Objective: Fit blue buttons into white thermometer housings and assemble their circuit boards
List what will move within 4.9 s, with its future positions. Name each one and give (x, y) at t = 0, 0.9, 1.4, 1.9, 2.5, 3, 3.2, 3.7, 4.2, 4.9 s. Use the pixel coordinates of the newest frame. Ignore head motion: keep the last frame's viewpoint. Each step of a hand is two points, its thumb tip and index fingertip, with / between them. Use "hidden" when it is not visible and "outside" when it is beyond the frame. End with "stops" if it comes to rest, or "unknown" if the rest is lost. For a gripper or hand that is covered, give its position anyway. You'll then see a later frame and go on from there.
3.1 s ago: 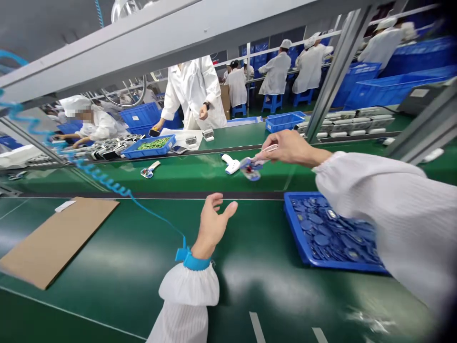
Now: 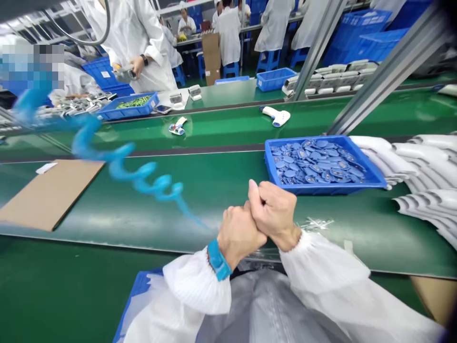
thermometer housing with circuit board: hidden (264, 218) (256, 215) (262, 208) (250, 193) (258, 218) (260, 206) (257, 221) (244, 224) (208, 175)
white housing cover: hidden (261, 213) (251, 211) (262, 208) (252, 191) (256, 215) (260, 204) (259, 219) (246, 223) (208, 174)
blue oval button: hidden hidden hidden hidden (315, 186) (281, 192) (280, 201) (280, 217) (280, 231) (234, 151)
left hand: (257, 223)/(260, 219) (268, 227)/(259, 213) (253, 219)/(244, 219) (232, 205)/(238, 190) (255, 198)/(249, 190) (290, 207)/(281, 201) (276, 212)/(269, 209) (253, 199)/(249, 216) (235, 193)/(237, 207) (200, 151)/(196, 164)
right hand: (251, 186)/(261, 212) (287, 174)/(278, 192) (263, 172)/(266, 189) (283, 158)/(275, 163) (316, 178)/(307, 178) (285, 197)/(278, 197) (282, 201)/(272, 186) (286, 219)/(279, 218) (265, 209)/(263, 229) (273, 139)/(267, 139)

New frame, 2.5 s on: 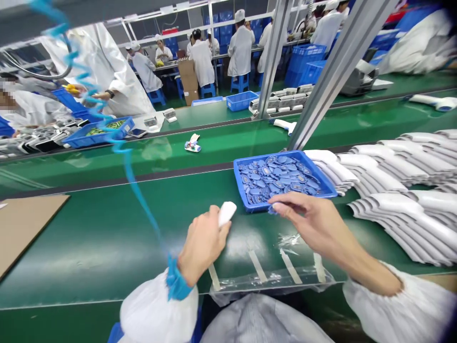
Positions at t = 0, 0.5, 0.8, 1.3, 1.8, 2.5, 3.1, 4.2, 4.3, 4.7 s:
thermometer housing with circuit board: (225, 215) (234, 245) (237, 229) (237, 244) (224, 248) (176, 184) (218, 150) stops
thermometer housing with circuit board: (193, 144) (193, 144) (193, 144) (193, 144) (193, 144) (193, 144) hidden (223, 232) (223, 231) (231, 231)
white housing cover: (226, 212) (231, 242) (237, 226) (238, 241) (225, 246) (176, 183) (218, 149) stops
white housing cover: hidden hidden hidden hidden hidden hidden hidden (364, 201) (364, 201) (440, 215)
blue oval button: (273, 209) (242, 220) (244, 229) (247, 244) (251, 258) (205, 174) hidden hidden hidden hidden
left hand: (226, 223)/(221, 215) (251, 235)/(247, 226) (243, 239)/(237, 236) (222, 226)/(219, 245) (202, 222)/(207, 237) (170, 177)/(167, 192) (171, 160)/(169, 165) (230, 228)/(224, 226) stops
right hand: (272, 201)/(267, 200) (245, 225)/(240, 225) (245, 228)/(235, 212) (251, 247)/(246, 245) (237, 233)/(237, 256) (235, 163)/(232, 162) unknown

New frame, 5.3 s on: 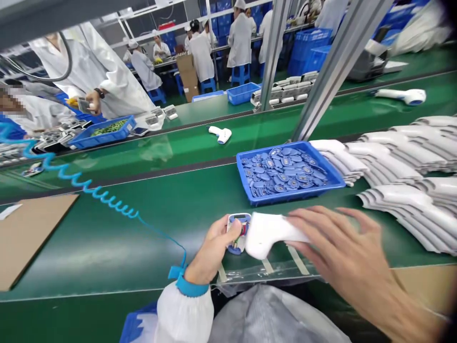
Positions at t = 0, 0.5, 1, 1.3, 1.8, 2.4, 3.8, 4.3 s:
thermometer housing with circuit board: (240, 232) (233, 234) (221, 231) (221, 233) (221, 236) (207, 217) (229, 223) (230, 242)
white housing cover: (275, 232) (228, 232) (224, 235) (222, 237) (218, 239) (207, 216) (228, 221) (230, 240)
left hand: (244, 219)/(250, 220) (249, 240)/(239, 230) (231, 245)/(230, 233) (239, 248)/(239, 238) (243, 243)/(239, 231) (202, 225)/(202, 216) (233, 224)/(238, 219) (221, 214)/(216, 238)
right hand: (297, 237)/(291, 221) (239, 227)/(240, 219) (215, 212)/(228, 233) (214, 215)/(230, 236) (222, 208)/(235, 230) (249, 175)/(245, 170) (238, 220)/(228, 214) (244, 247)/(242, 240)

